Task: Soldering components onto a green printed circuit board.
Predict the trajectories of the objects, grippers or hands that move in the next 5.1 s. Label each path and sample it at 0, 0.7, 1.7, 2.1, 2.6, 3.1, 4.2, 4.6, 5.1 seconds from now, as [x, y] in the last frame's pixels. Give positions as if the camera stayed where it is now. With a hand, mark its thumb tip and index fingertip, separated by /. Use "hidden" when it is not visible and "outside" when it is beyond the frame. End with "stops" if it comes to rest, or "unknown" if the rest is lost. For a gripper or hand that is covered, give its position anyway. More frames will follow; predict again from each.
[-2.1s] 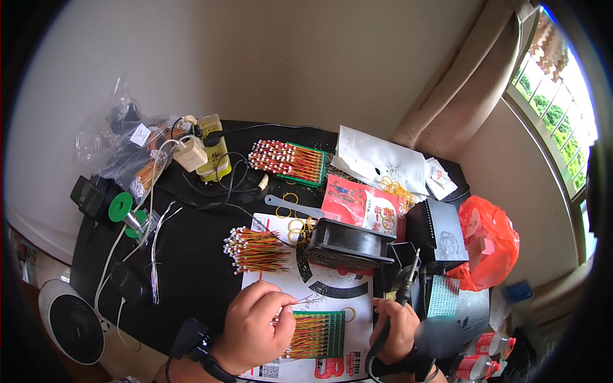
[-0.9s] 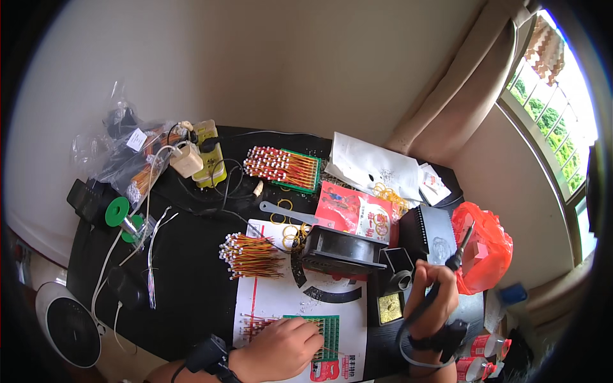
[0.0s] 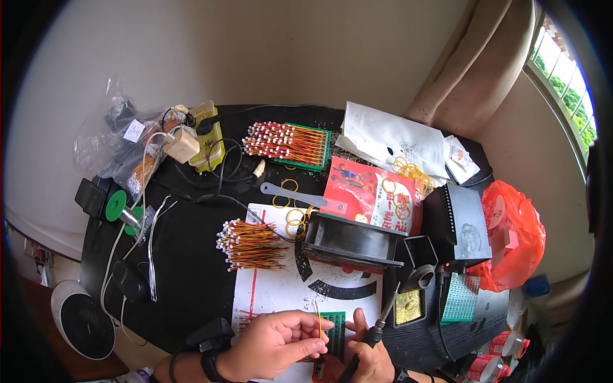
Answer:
black soldering iron: [373, 336] [364, 341] [367, 340] [401, 347] [430, 340] [416, 343] [418, 350] [402, 353] [389, 354]
red and yellow wire lead: [319, 324] [317, 322] [301, 314] hidden hidden hidden hidden hidden hidden
left hand: [317, 344]/[324, 328] [315, 339]/[318, 333] [304, 329]/[311, 316] [313, 341]/[329, 331] [314, 341]/[322, 334] [319, 337]/[329, 330] [307, 331]/[319, 323] [316, 339]/[332, 327] [318, 339]/[330, 332]
right hand: [333, 355]/[344, 347] [323, 366]/[343, 348] [326, 363]/[347, 347] [362, 381]/[386, 348] [427, 349]/[428, 329] [405, 355]/[419, 328] [412, 355]/[415, 338] [392, 355]/[400, 340] [375, 351]/[388, 341]

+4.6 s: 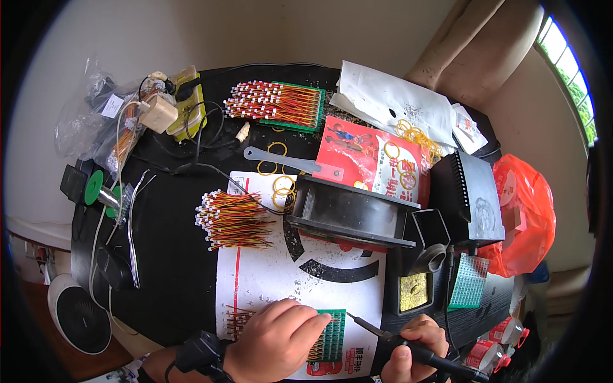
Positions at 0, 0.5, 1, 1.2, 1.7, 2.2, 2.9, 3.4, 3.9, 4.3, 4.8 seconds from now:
black soldering iron: [407, 347] [392, 348] [388, 347] [388, 346] [394, 354] [392, 351] [386, 348] [391, 350] [388, 349] [386, 349] [393, 349]
left hand: [310, 327]/[328, 314] [312, 327]/[326, 319] [315, 330]/[320, 323] stops
right hand: [395, 349]/[405, 331] [376, 343]/[392, 333] [374, 342]/[390, 334] [372, 343]/[388, 335] [381, 351]/[395, 340] [380, 351]/[394, 338] [373, 347]/[386, 337] [379, 349]/[394, 338] [377, 346]/[391, 338] [375, 345]/[388, 339] [382, 347]/[396, 337]

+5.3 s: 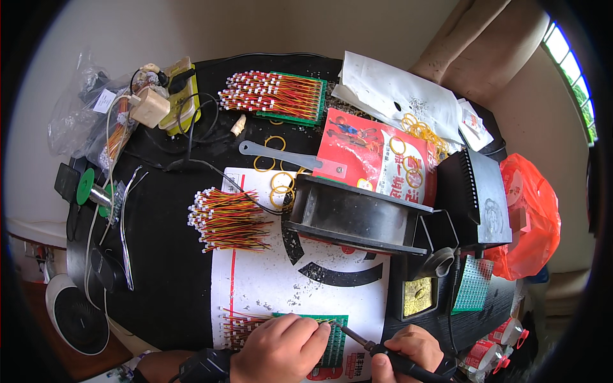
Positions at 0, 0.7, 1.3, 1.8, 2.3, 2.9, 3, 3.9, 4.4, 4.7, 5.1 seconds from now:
black soldering iron: [389, 356] [385, 359] [396, 359] [390, 355] [389, 354] [387, 354] [387, 354] [407, 352] [411, 351] [412, 351] [408, 356]
red and yellow wire lead: hidden hidden hidden hidden hidden hidden hidden hidden hidden [232, 241] [301, 339]
right hand: [377, 353]/[392, 347] [373, 357]/[388, 355] [382, 358]/[398, 349] [377, 352]/[395, 345] [374, 349]/[390, 343] [375, 350]/[390, 345] [376, 351]/[392, 345] [401, 355]/[410, 339] [399, 350]/[408, 334] [398, 351]/[407, 337] [395, 354]/[404, 343]

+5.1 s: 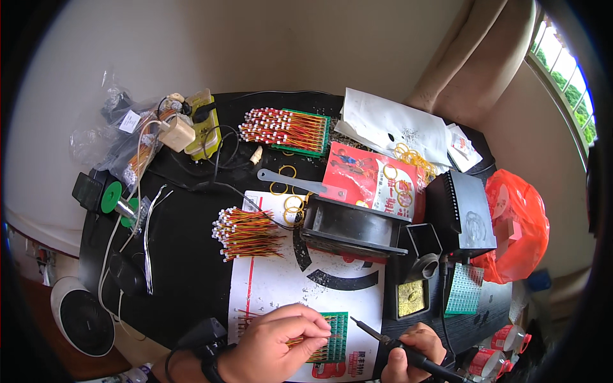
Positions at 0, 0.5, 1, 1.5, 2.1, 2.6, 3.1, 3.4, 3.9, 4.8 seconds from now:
black soldering iron: [404, 351] [394, 352] [390, 351] [384, 349] [382, 349] [390, 350] [384, 351] [382, 351] [389, 351] [383, 352]
red and yellow wire lead: [308, 336] [332, 335] hidden hidden hidden hidden hidden hidden hidden hidden
left hand: [319, 337]/[320, 334] [322, 337]/[332, 328] [321, 337]/[327, 326] stops
right hand: [393, 350]/[400, 339] [382, 351]/[395, 340] [379, 348]/[393, 339] [373, 346]/[386, 340] [372, 346]/[384, 342] [379, 351]/[392, 339] [373, 350]/[387, 341] [373, 347]/[384, 341] [377, 350]/[390, 343] [373, 347]/[385, 344]

